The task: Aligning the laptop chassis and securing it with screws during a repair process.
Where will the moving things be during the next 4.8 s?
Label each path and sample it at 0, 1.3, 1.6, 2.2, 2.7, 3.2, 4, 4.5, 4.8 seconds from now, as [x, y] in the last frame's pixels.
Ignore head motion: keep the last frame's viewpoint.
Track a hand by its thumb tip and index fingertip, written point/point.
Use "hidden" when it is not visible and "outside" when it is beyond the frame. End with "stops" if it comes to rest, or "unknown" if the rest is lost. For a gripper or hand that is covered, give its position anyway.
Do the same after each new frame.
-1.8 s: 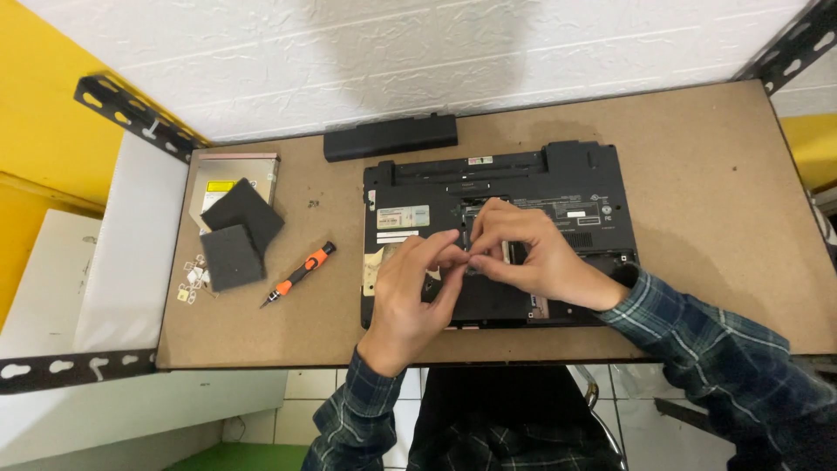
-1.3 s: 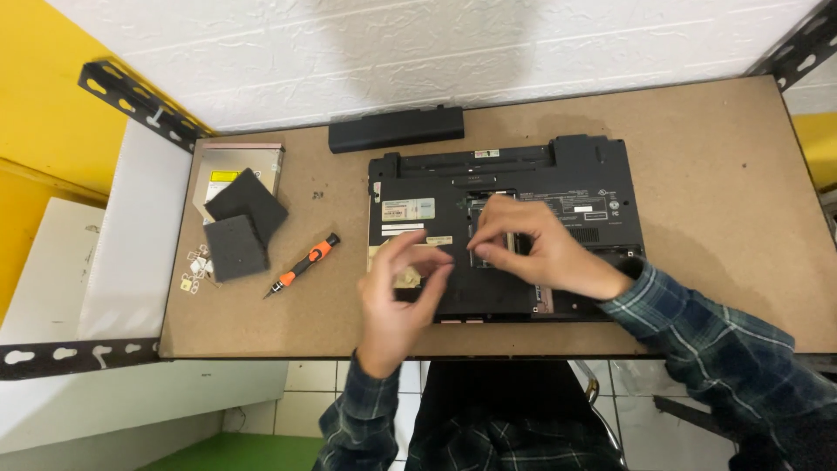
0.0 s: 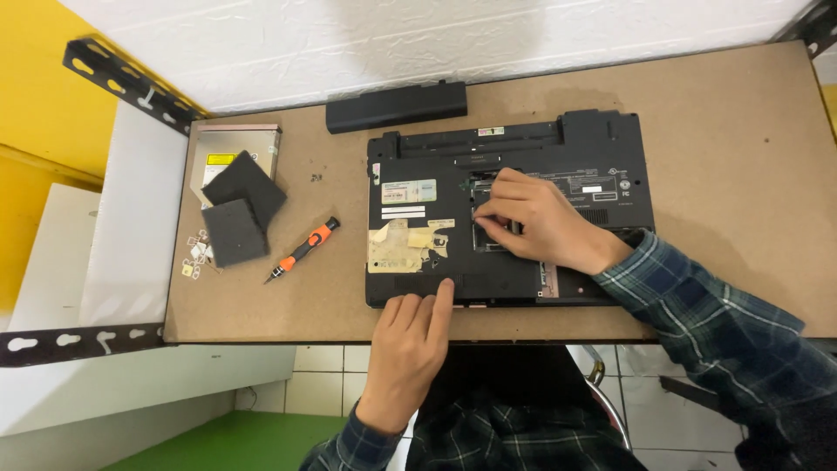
orange and black screwdriver: [303, 250] [303, 250] [303, 250] [303, 250] [303, 250] [303, 251] [380, 301] [386, 304] [384, 307]
left hand: [429, 302]/[448, 281] [429, 301]/[426, 290] [429, 304]/[432, 298] [430, 307]/[399, 266] [393, 302]/[379, 277] [294, 268]/[291, 256] [400, 303]/[389, 291] [405, 307]/[396, 296] [404, 309]/[393, 299]
right hand: [475, 220]/[476, 217] [475, 220]/[477, 218] [474, 220]/[476, 217] [474, 221]/[476, 218] [474, 221]/[476, 218] [480, 219]/[477, 219] [474, 221]/[476, 219] [475, 227]/[477, 229] [451, 303]/[439, 300]

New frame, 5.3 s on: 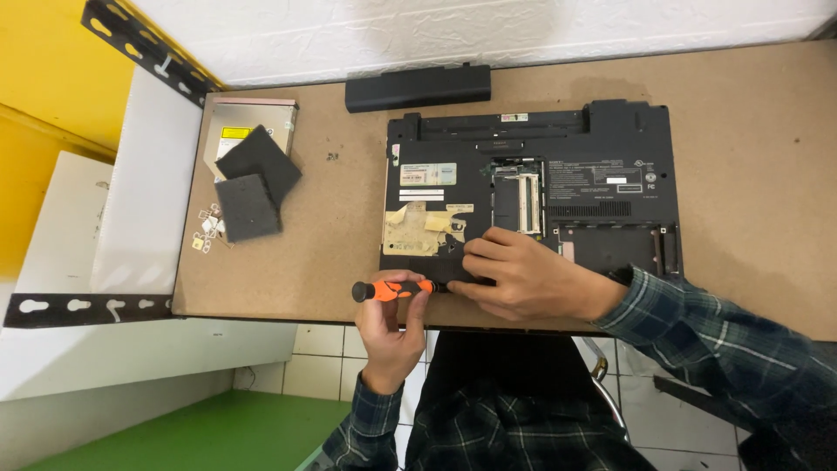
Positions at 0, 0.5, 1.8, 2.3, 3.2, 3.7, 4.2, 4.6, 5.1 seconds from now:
orange and black screwdriver: [399, 289] [397, 301] [403, 313] [404, 315] [405, 311] [401, 305] stops
left hand: [421, 292]/[411, 281] [419, 299]/[405, 288] [428, 305]/[413, 298] [428, 307]/[413, 301] [429, 302]/[414, 295] stops

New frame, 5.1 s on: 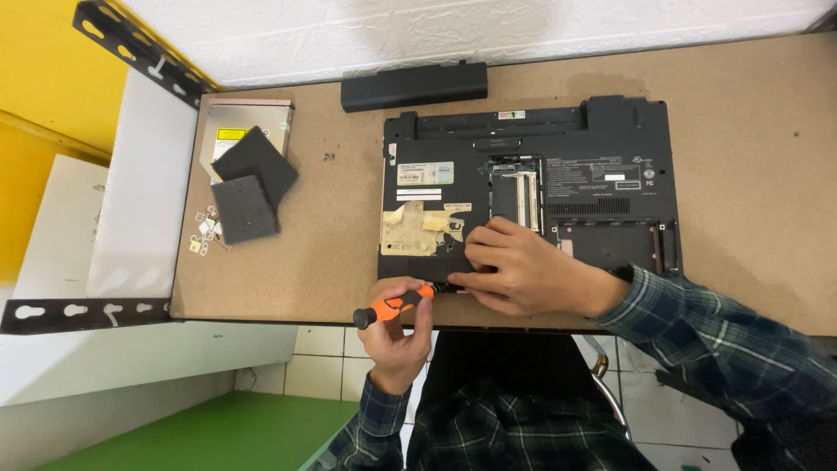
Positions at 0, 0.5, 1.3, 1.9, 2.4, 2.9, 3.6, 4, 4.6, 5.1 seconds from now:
orange and black screwdriver: [399, 304] [399, 303] [415, 293] [417, 275] [426, 270] [423, 273] [428, 270] [420, 273] [435, 289] [436, 284]
black laptop: [528, 199] [528, 199] [528, 199] [528, 199] [528, 199] [528, 199] [528, 199] [527, 206] [524, 215] [524, 215]
left hand: [424, 297]/[409, 291] [423, 297]/[407, 291] [434, 288]/[426, 273] [441, 277]/[434, 272] [440, 278]/[438, 278] [442, 286]/[443, 276] [447, 277]/[445, 274] [453, 289]/[446, 288] [446, 300]/[442, 293] [451, 302]/[451, 291]
right hand: [462, 287]/[451, 279] [464, 288]/[448, 280] [444, 285]/[421, 257] [399, 313]/[388, 278] [405, 299]/[394, 273] [410, 289]/[392, 280] [410, 304]/[396, 274] [414, 276]/[405, 273] [418, 323]/[399, 288] [421, 315]/[398, 288]

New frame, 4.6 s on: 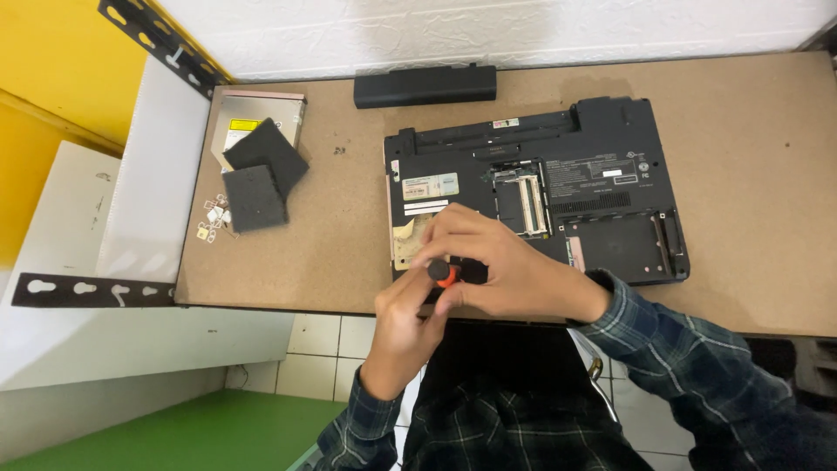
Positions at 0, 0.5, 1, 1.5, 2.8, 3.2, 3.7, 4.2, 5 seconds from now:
orange and black screwdriver: [445, 275] [446, 271] [449, 275] [436, 270] [407, 241] [408, 243] [407, 241] [409, 245] [415, 246]
left hand: [453, 288]/[449, 282] [457, 292]/[457, 280] [475, 296]/[467, 269] [457, 285]/[456, 272] [428, 242]/[425, 231] [428, 244]/[425, 233] [428, 244]/[425, 233] [431, 246]/[427, 236] [444, 246]/[430, 237]
right hand: [430, 304]/[411, 271] [434, 294]/[411, 270] [438, 301]/[428, 280] [452, 322]/[438, 256] [479, 269]/[470, 247] [479, 268]/[470, 246] [479, 269]/[470, 246] [479, 268]/[470, 246] [481, 264]/[456, 254]

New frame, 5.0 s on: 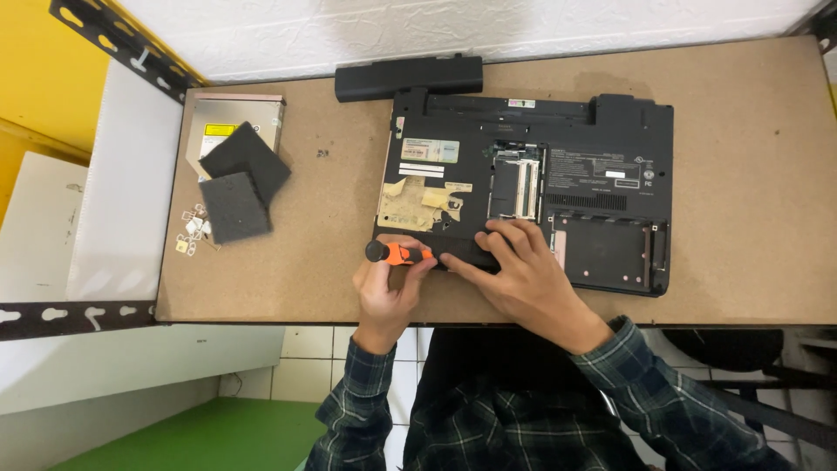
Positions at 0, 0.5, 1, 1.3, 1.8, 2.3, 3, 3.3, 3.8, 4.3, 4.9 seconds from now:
orange and black screwdriver: [403, 254] [378, 254] [316, 256] [316, 255] [307, 262] [365, 178] [483, 113] [474, 106] [477, 111] [480, 121] [476, 133]
left hand: [433, 252]/[419, 244] [407, 251]/[396, 244] [328, 255]/[329, 246] [362, 245]/[329, 240] [347, 246]/[330, 247] [417, 198]/[397, 173] [524, 133]/[511, 112] [518, 133]/[504, 112] [528, 139]/[512, 115] [530, 148]/[514, 126] [521, 135]/[517, 121]
right hand: [472, 268]/[446, 259] [471, 267]/[447, 257] [478, 278]/[464, 261] [480, 283]/[465, 270] [479, 285]/[469, 269] [530, 219]/[516, 206] [530, 129]/[518, 109] [540, 125]/[513, 118] [547, 130]/[525, 119] [543, 128]/[519, 122] [549, 118]/[541, 92]

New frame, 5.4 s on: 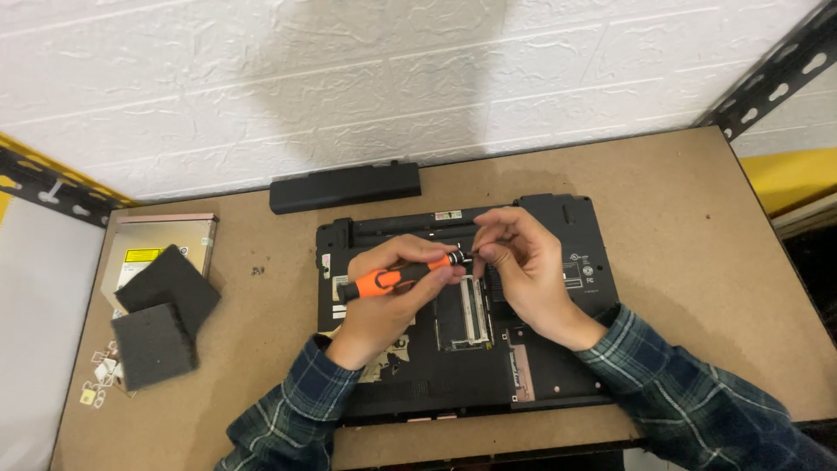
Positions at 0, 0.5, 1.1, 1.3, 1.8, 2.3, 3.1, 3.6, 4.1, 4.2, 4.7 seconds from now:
orange and black screwdriver: [402, 275] [402, 266] [401, 268] [405, 273] [394, 248] [381, 240] [360, 213] [388, 225] [394, 229] [394, 230] [402, 234]
left hand: [455, 272]/[447, 252] [451, 271]/[443, 247] [448, 268]/[438, 245] [452, 271]/[446, 248] [442, 259]/[439, 235] [431, 254]/[427, 233] [403, 236]/[397, 228] [419, 246]/[410, 241] [422, 251]/[415, 245] [423, 252]/[415, 245] [429, 258]/[420, 251]
right hand: [483, 239]/[476, 218] [486, 236]/[474, 212] [484, 238]/[481, 206] [485, 236]/[482, 203] [473, 247]/[471, 207] [474, 252]/[473, 197] [471, 249]/[466, 205] [468, 253]/[460, 209] stops

